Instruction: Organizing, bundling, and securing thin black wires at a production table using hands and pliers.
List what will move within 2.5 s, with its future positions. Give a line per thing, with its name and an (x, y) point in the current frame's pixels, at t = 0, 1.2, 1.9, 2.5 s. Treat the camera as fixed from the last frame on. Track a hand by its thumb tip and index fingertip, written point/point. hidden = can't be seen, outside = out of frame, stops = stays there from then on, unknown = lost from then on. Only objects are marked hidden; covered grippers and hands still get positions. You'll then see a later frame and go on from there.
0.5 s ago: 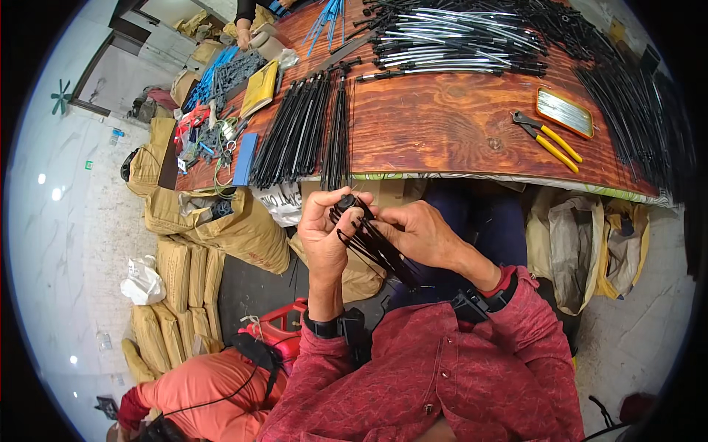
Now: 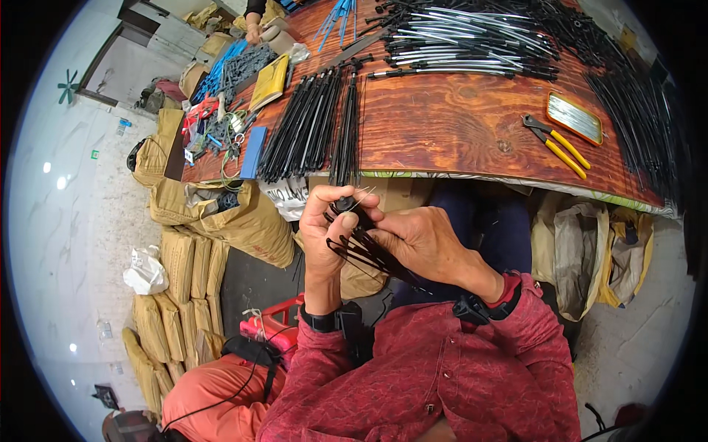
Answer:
bundle of thin black wire ribs: (370, 242) (379, 233) (380, 235) (385, 238)
left hand: (353, 212)/(346, 187) (355, 200)/(351, 174) (357, 212)/(360, 182) (359, 213)/(371, 192)
right hand: (368, 238)/(376, 233) (382, 231)/(391, 220) (387, 227)/(396, 229) (390, 229)/(393, 219)

